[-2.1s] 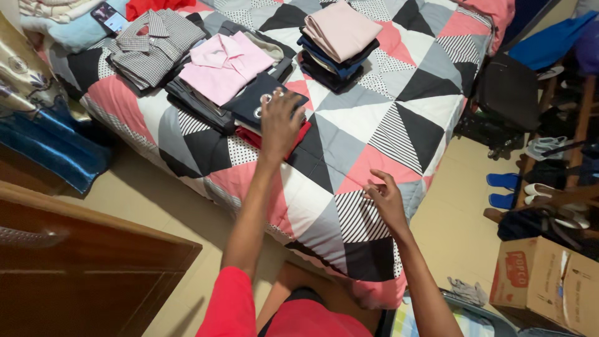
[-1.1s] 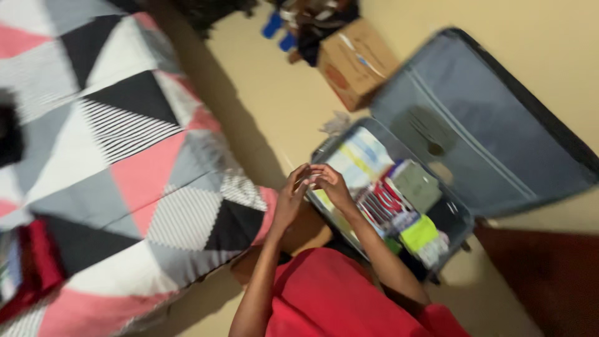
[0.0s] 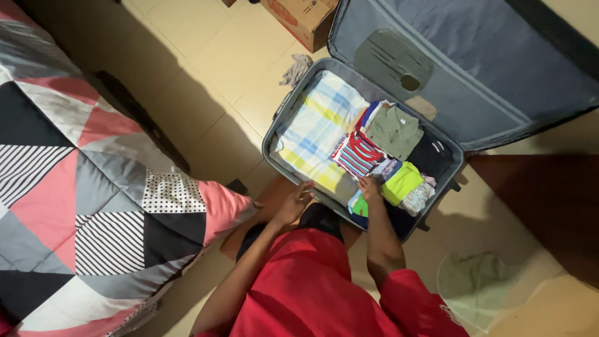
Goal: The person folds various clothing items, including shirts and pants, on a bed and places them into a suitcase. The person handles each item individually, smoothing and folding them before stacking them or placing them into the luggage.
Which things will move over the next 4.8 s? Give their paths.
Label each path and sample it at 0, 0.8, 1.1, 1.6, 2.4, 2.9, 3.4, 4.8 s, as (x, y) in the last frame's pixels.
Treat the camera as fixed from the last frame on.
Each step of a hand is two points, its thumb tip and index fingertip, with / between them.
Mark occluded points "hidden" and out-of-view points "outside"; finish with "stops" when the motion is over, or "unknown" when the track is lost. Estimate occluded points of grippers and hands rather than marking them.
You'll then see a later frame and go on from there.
red, blue and white striped shirt: (358, 154) (358, 154) (363, 153) (362, 152) (351, 162) (291, 173) (256, 191) outside
left hand: (312, 195)/(312, 184) (311, 194)/(309, 182) (310, 195)/(308, 184) (309, 196)/(308, 186) (307, 199)/(307, 188) (272, 193)/(276, 180) (217, 224)/(220, 207) outside
right hand: (361, 159)/(360, 158) (364, 158)/(377, 153) (368, 153)/(379, 150) (361, 149)/(367, 147) (360, 163)/(357, 154) (307, 190)/(297, 174) (266, 218)/(259, 195) (124, 330)/(101, 307)

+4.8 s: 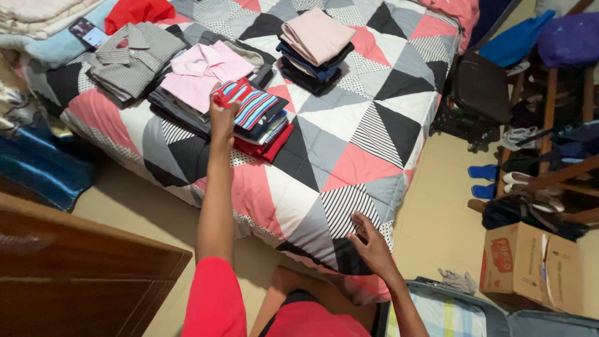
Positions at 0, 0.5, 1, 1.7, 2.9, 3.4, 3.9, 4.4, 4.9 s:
red, blue and white striped shirt: (246, 103) (226, 102) (228, 97) stops
left hand: (240, 102)/(221, 82) (273, 92)/(266, 76) (283, 99)/(279, 91) (457, 260)/(464, 254) outside outside outside stops
right hand: (348, 235)/(356, 212) (351, 233)/(355, 214) (356, 237)/(360, 217) (445, 307)/(443, 295) outside outside outside outside outside

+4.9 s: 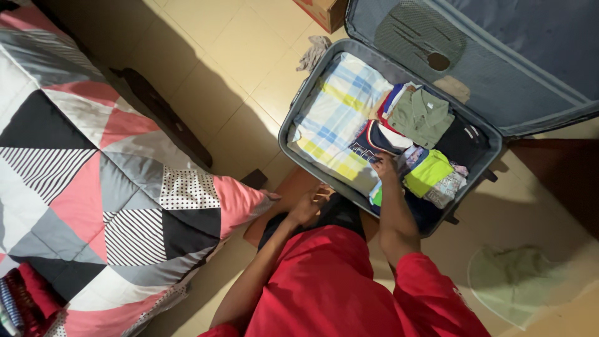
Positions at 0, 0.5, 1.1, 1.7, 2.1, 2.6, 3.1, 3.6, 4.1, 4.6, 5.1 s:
navy lettered shirt with red and white collar: (376, 143) (348, 155) (303, 167) (191, 234) outside outside outside stops
left hand: (326, 199)/(327, 186) (308, 178)/(312, 169) (259, 206)/(255, 188) (138, 318)/(131, 307) outside outside outside outside outside (269, 216)/(264, 193) (334, 213)/(334, 198)
right hand: (367, 136)/(371, 135) (357, 173)/(355, 156) (301, 198)/(294, 178) (176, 277)/(147, 247) outside outside outside (47, 312)/(17, 319) (121, 294)/(106, 284) (287, 193)/(277, 187) (369, 165)/(362, 161)

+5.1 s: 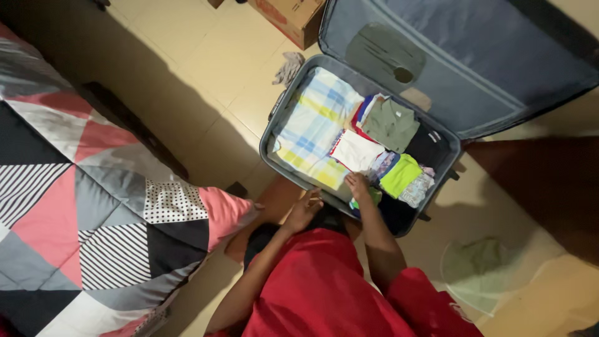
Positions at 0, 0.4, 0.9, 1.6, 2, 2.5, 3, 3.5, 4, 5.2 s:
white garment: (358, 152) (358, 152) (361, 153) (349, 155) (302, 165) (233, 171) (140, 183) (135, 178) (131, 211) (138, 214)
left hand: (321, 204)/(320, 191) (319, 201)/(317, 190) (316, 202)/(316, 193) (309, 189)/(313, 183) (251, 183)/(279, 175) (150, 251)/(165, 227) (46, 256)/(23, 246) outside outside outside
right hand: (352, 156)/(345, 153) (342, 151)/(348, 140) (346, 140)/(348, 133) (363, 161)/(360, 157) (295, 230)/(289, 224) (194, 241)/(183, 206) (95, 242)/(87, 227) (57, 242)/(63, 233) outside outside

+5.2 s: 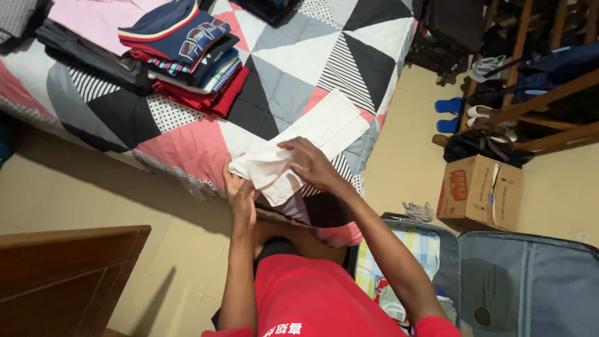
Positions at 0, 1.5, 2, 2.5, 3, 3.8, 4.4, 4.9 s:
white garment: (299, 145) (310, 134) (303, 137) (292, 141) (291, 140) (273, 139) (263, 141) (266, 140)
left hand: (253, 180)/(230, 157) (276, 132)/(249, 105) (333, 128)/(323, 116) (316, 126)/(310, 114) (332, 135)/(316, 114) (266, 147)/(251, 129) (263, 151)/(238, 130) (252, 154)/(233, 137)
right hand: (288, 166)/(280, 145) (366, 122)/(373, 110) (364, 118)/(370, 103) (339, 130)/(338, 113) (322, 139)/(323, 120) (269, 176)/(267, 143) (269, 145)/(269, 120) (264, 187)/(263, 142)

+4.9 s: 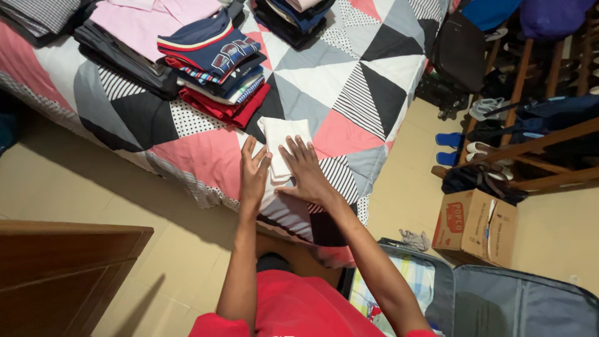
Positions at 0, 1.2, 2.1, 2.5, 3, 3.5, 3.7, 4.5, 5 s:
white garment: (284, 143) (238, 49) (217, 41) hidden hidden hidden hidden hidden hidden
pale green shirt with white collar: (387, 333) (387, 333) (387, 333) (387, 333) (387, 333) (387, 333) (387, 333) (392, 336) (384, 319)
left hand: (269, 155)/(252, 138) (207, 47)/(198, 34) (228, 58)/(228, 43) (336, 77)/(340, 64) (455, 280)/(461, 271) (413, 327)/(417, 322) (407, 327)/(412, 324) (402, 316)/(405, 312) (413, 320)/(417, 313)
right hand: (276, 188)/(281, 145) (275, 51)/(280, 6) (275, 80)/(275, 62) (376, 162)/(376, 150) (475, 305)/(469, 297) (468, 336)/(465, 336) outside outside outside

